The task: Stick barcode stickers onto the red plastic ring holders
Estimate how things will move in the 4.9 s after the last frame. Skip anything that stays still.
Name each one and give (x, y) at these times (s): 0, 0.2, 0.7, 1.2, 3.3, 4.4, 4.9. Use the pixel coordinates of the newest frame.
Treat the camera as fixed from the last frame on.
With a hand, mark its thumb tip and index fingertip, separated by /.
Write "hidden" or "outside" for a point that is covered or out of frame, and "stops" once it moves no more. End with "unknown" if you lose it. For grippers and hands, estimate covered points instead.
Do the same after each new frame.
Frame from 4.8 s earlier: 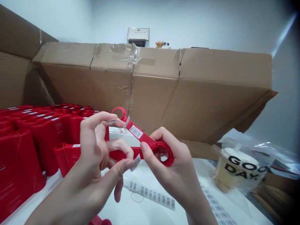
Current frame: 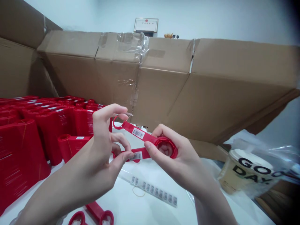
bunch of red plastic ring holders: (148, 142) (148, 142) (149, 141) (157, 130) (154, 130) (153, 127) (140, 138)
small barcode sticker: hidden (136, 155) (137, 152) (127, 142) (143, 137) (146, 134) (135, 141)
small barcode sticker: hidden hidden hidden (104, 107) (95, 97) (111, 107) (115, 114)
small barcode sticker: hidden (126, 113) (126, 113) (81, 98) (94, 93) (98, 101) (105, 109)
right hand: (143, 146)/(154, 149) (144, 144)/(154, 149) (147, 139)/(157, 149) (159, 129)/(170, 142) (156, 126)/(166, 140) (159, 128)/(162, 135) (151, 140)/(146, 141)

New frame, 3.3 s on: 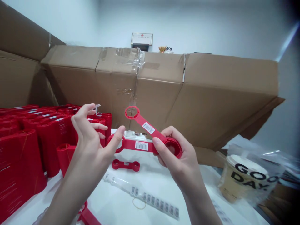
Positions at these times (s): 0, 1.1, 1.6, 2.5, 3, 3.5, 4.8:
bunch of red plastic ring holders: (151, 139) (150, 136) (139, 146) (147, 151) (157, 157) (159, 158) (157, 163)
small barcode sticker: (142, 146) (144, 143) (134, 149) (150, 150) hidden hidden hidden
small barcode sticker: (97, 109) (111, 118) (115, 124) (125, 129) (128, 132) (112, 119) (141, 154)
small barcode sticker: (96, 106) (100, 113) (105, 120) (113, 123) (118, 126) (106, 116) (128, 131)
left hand: (124, 128)/(100, 109) (119, 132)/(103, 110) (123, 129)/(110, 118) (131, 148)/(118, 125) (133, 152)/(121, 128) (115, 120)/(108, 115) (142, 148)/(129, 131)
right hand: (153, 135)/(163, 148) (156, 137)/(159, 143) (149, 149)/(145, 149) (168, 144)/(164, 144) (174, 147)/(168, 147) (167, 154)/(164, 154) (167, 158)/(162, 158)

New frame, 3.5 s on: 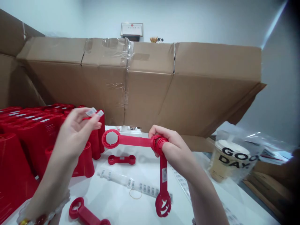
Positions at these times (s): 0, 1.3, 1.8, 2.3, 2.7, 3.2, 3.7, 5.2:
bunch of red plastic ring holders: (150, 150) (147, 155) (146, 153) (146, 149) (138, 147) (141, 147) (140, 148) (146, 151)
small barcode sticker: (99, 114) (131, 147) (132, 145) (133, 140) (125, 136) (131, 139) (130, 139) (149, 165)
small barcode sticker: (91, 112) (116, 126) (113, 123) (93, 112) (102, 115) (87, 113) (100, 118) (128, 146)
left hand: (102, 115)/(95, 111) (131, 141)/(118, 126) (131, 141)/(117, 123) (126, 133)/(96, 114) (132, 133)/(104, 116) (111, 120)/(94, 114) (130, 133)/(104, 119) (129, 138)/(123, 149)
right hand: (158, 145)/(155, 145) (157, 149)/(152, 150) (156, 148)/(151, 149) (154, 142)/(152, 143) (146, 142)/(145, 143) (151, 140)/(148, 142) (152, 142)/(150, 143) (158, 142)/(155, 146)

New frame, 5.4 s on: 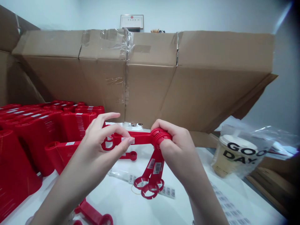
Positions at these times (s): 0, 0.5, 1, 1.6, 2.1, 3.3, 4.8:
bunch of red plastic ring holders: (149, 149) (144, 145) (141, 146) (142, 147) (149, 153) (147, 143) (143, 144)
small barcode sticker: (151, 164) (144, 161) (141, 162) (142, 163) (150, 172) (149, 157) hidden
small barcode sticker: (129, 141) (129, 138) (125, 138) (126, 138) (131, 139) hidden (145, 146)
left hand: (131, 135)/(128, 144) (128, 133)/(128, 140) (128, 132)/(124, 140) (130, 133)/(126, 141) (132, 133)/(108, 138) unknown
right hand: (161, 139)/(157, 143) (156, 141)/(152, 143) (152, 139)/(149, 144) (153, 140)/(151, 144) (161, 146)/(160, 152) (160, 136)/(159, 140) (159, 134)/(157, 135)

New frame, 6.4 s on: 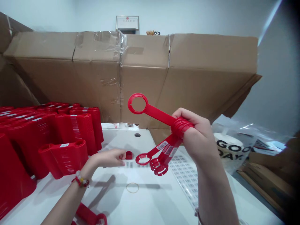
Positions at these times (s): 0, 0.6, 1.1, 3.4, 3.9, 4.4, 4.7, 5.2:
bunch of red plastic ring holders: (165, 134) (146, 144) (149, 145) (139, 139) (154, 133) (157, 137) (143, 143) (144, 138)
white barcode sticker strip: (134, 164) (126, 140) (134, 132) (130, 125) (140, 127) (145, 136) (135, 142) (135, 138)
small barcode sticker: (162, 146) (145, 153) (148, 153) (136, 144) (152, 135) (155, 143) (142, 150) (140, 143)
left hand: (125, 164)/(121, 162) (127, 142)/(123, 127) (125, 140)/(122, 134) (124, 124)/(140, 126) (144, 139)/(158, 146) unknown
right hand: (177, 127)/(175, 127) (146, 127)/(138, 122) (154, 130)/(142, 117) (144, 123)/(144, 116) (163, 122)/(154, 112) (163, 125)/(154, 118) (147, 128)/(138, 123) (151, 130)/(142, 128)

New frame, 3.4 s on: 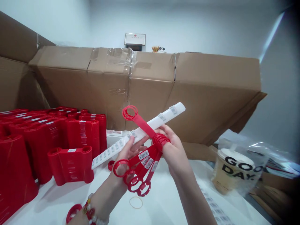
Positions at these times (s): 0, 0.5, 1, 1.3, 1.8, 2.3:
bunch of red plastic ring holders: (146, 150) (162, 145) (165, 150) (152, 155) (151, 150) (146, 164)
white barcode sticker strip: (137, 135) (148, 138) (153, 148) (142, 153) (142, 149) (135, 163)
small barcode sticker: (143, 155) (160, 148) (163, 156) (150, 162) (146, 155) (143, 170)
left hand: (132, 134)/(147, 137) (153, 151)/(165, 159) unknown
right hand: (152, 135)/(151, 127) (171, 135)/(162, 125) (170, 138)/(162, 130) (156, 140)/(146, 135) (158, 142)/(149, 139) (154, 152)/(144, 151)

